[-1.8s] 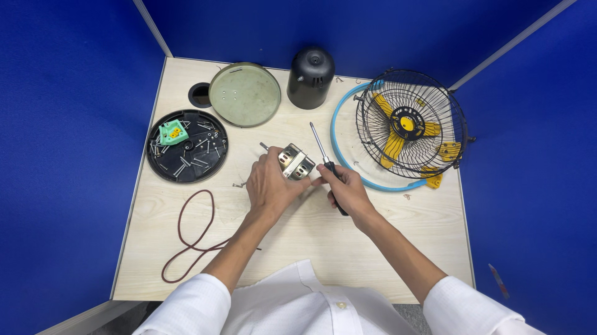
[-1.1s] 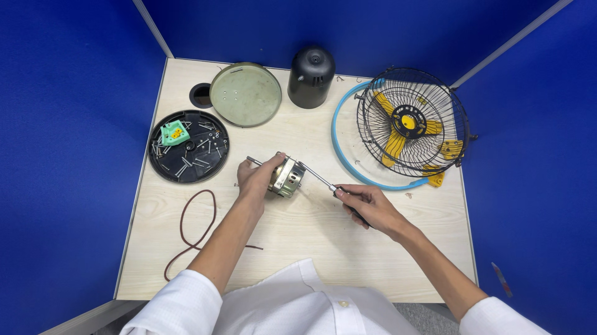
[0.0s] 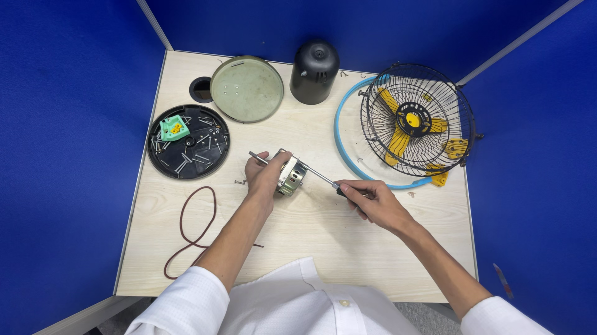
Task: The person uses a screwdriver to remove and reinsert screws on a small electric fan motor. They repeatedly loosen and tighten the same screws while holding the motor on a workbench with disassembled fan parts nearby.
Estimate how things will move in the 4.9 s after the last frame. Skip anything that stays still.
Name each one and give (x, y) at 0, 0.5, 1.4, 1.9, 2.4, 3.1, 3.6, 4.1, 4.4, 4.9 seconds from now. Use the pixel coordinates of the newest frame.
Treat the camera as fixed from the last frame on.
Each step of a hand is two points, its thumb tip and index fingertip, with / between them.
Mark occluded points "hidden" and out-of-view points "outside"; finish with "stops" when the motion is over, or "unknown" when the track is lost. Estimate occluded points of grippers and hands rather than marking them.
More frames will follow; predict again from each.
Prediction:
black-handled screwdriver: (339, 188) (342, 193) (336, 196) (337, 197) (336, 195) (336, 192) (334, 189) (337, 196) (332, 200) (332, 196)
left hand: (289, 154)/(267, 156) (292, 154)/(290, 159) (293, 155)/(288, 162) (295, 153)/(280, 159) (291, 152)/(284, 161) (291, 150)/(268, 152) (290, 148)/(268, 155) stops
right hand: (342, 190)/(335, 187) (350, 188)/(336, 202) (342, 189)/(328, 204) (340, 191)/(338, 214) (334, 200)/(335, 201) (341, 184)/(333, 201) (336, 195)/(334, 192) (342, 183)/(328, 211) (339, 192)/(325, 208) (329, 199)/(330, 204)

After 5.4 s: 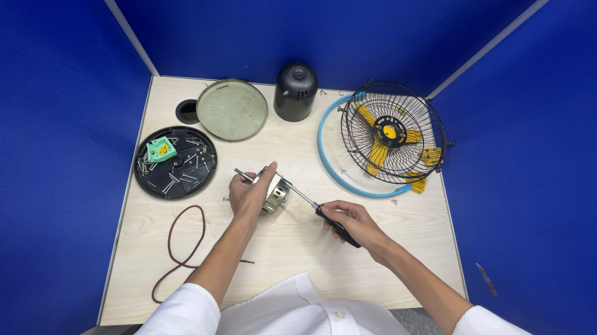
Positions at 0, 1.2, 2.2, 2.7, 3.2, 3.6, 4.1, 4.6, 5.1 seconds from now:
right hand: (324, 209)/(318, 215) (324, 222)/(325, 215) (325, 206)/(321, 221) (329, 201)/(312, 228) (326, 204)/(319, 224) (324, 207)/(323, 225) (322, 212)/(326, 219) (335, 210)/(325, 210) (323, 217)/(323, 220)

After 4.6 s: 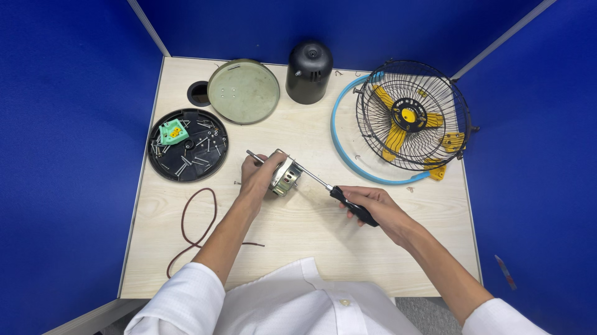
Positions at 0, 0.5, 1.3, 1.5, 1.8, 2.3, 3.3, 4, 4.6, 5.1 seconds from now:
right hand: (346, 194)/(337, 194) (334, 200)/(334, 203) (342, 190)/(327, 208) (336, 190)/(327, 213) (334, 193)/(337, 208) (341, 190)/(335, 201) (332, 199)/(337, 200) (335, 185)/(327, 205) (329, 188)/(327, 211) (327, 193)/(338, 204)

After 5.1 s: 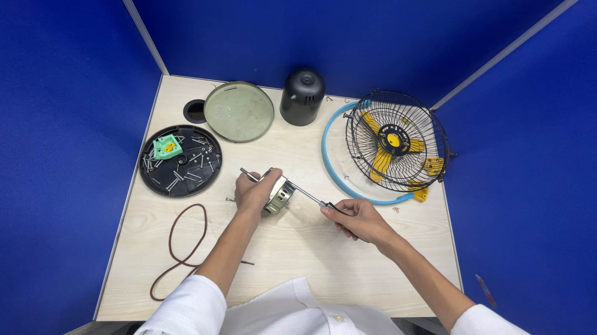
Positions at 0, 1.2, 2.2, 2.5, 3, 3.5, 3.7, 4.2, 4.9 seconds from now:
right hand: (322, 211)/(332, 223) (338, 204)/(323, 221) (336, 204)/(326, 221) (335, 203)/(329, 226) (334, 200)/(330, 222) (334, 201)/(328, 226) (332, 200)/(326, 226) (338, 201)/(329, 219) (326, 217)/(330, 223)

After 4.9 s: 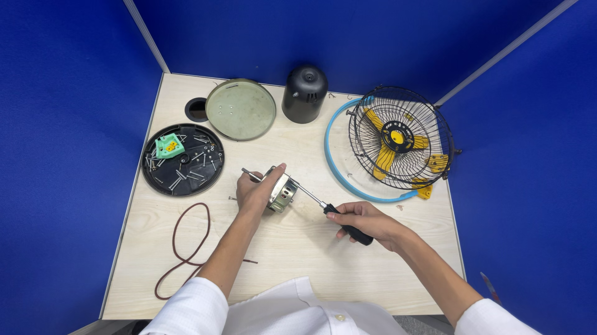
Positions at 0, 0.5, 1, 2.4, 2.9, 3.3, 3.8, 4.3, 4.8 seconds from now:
right hand: (328, 216)/(333, 222) (339, 202)/(324, 222) (338, 206)/(323, 222) (340, 204)/(329, 217) (336, 208)/(332, 213) (334, 201)/(327, 222) (333, 204)/(337, 217) (341, 206)/(332, 200) (357, 198)/(349, 193)

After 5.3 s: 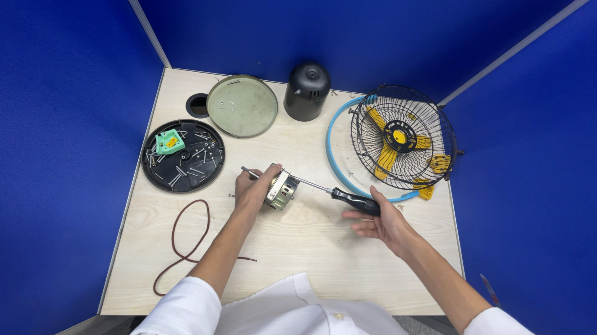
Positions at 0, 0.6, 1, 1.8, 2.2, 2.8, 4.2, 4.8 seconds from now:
left hand: (280, 166)/(269, 179) (281, 165)/(270, 180) (282, 163)/(265, 177) (280, 165)/(273, 169) (275, 170)/(274, 170) (278, 167)/(271, 173) (277, 168)/(277, 167) (275, 170)/(276, 167)
right hand: (374, 190)/(351, 206) (357, 209)/(350, 205) (358, 197)/(347, 197) (358, 200)/(347, 208) (356, 201)/(347, 209) (354, 205)/(345, 203) (354, 197)/(350, 207) (350, 203)/(342, 202)

